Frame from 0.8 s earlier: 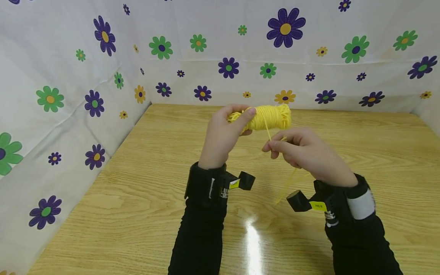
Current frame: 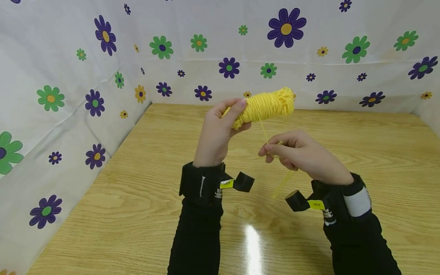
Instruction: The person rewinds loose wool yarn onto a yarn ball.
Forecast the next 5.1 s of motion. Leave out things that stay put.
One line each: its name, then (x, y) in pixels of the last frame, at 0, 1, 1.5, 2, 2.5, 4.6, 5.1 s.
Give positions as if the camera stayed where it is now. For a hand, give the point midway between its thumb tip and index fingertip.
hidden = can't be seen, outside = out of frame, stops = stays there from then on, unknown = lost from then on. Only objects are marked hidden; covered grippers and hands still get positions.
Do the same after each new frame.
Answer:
yellow yarn skein: (262, 107) (284, 151) (280, 169) (275, 161) (268, 145) (281, 144) (277, 165)
left hand: (238, 105) (262, 135) (265, 151) (263, 147) (257, 133) (257, 129) (261, 146)

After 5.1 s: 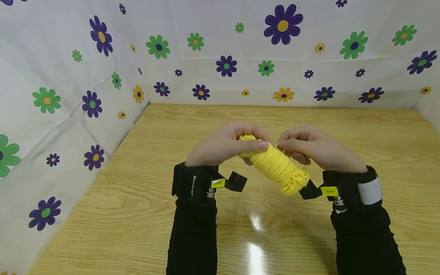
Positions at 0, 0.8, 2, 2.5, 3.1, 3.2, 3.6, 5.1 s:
yellow yarn skein: (274, 163) (263, 154) (249, 119) (246, 109) (264, 110) (270, 119) (280, 149) (264, 142)
left hand: (258, 145) (254, 142) (233, 113) (226, 106) (239, 107) (244, 112) (257, 132) (252, 129)
right hand: (270, 147) (271, 142) (267, 146) (261, 155) stops

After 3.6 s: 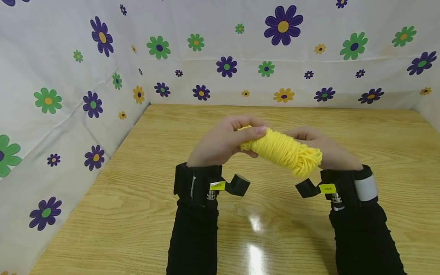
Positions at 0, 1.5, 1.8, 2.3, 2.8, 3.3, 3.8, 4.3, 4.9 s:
yellow yarn skein: (280, 150) (265, 142) (262, 129) (255, 116) (261, 112) (279, 131) (277, 154) (273, 159) (267, 151)
left hand: (257, 132) (253, 129) (246, 120) (237, 110) (240, 108) (254, 121) (258, 137) (258, 143) (254, 139)

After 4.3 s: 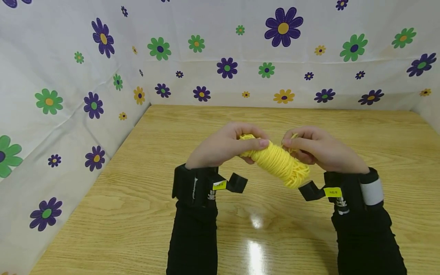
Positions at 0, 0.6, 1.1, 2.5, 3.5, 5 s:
yellow yarn skein: (274, 160) (267, 152) (260, 140) (251, 106) (275, 151) (266, 150)
left hand: (258, 144) (254, 139) (247, 128) (229, 104) (255, 135) (254, 137)
right hand: (274, 146) (278, 141) (279, 141) (257, 153) unknown

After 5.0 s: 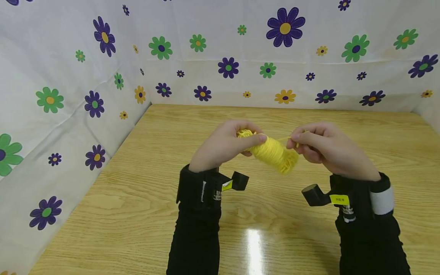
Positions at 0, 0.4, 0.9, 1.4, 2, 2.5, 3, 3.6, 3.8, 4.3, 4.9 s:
yellow yarn skein: (268, 150) (265, 137) (266, 120) (273, 114) (283, 128) (284, 121) (295, 117) (289, 105) (287, 104) (283, 122) (279, 145)
left hand: (255, 137) (251, 125) (248, 111) (251, 108) (256, 118) (259, 118) (270, 115) (268, 108) (266, 109) (267, 121) (264, 138)
right hand: (280, 141) (278, 143) (272, 144) (264, 140) (266, 135) (277, 121) (286, 112) (288, 107) (284, 107) (279, 118) (274, 136)

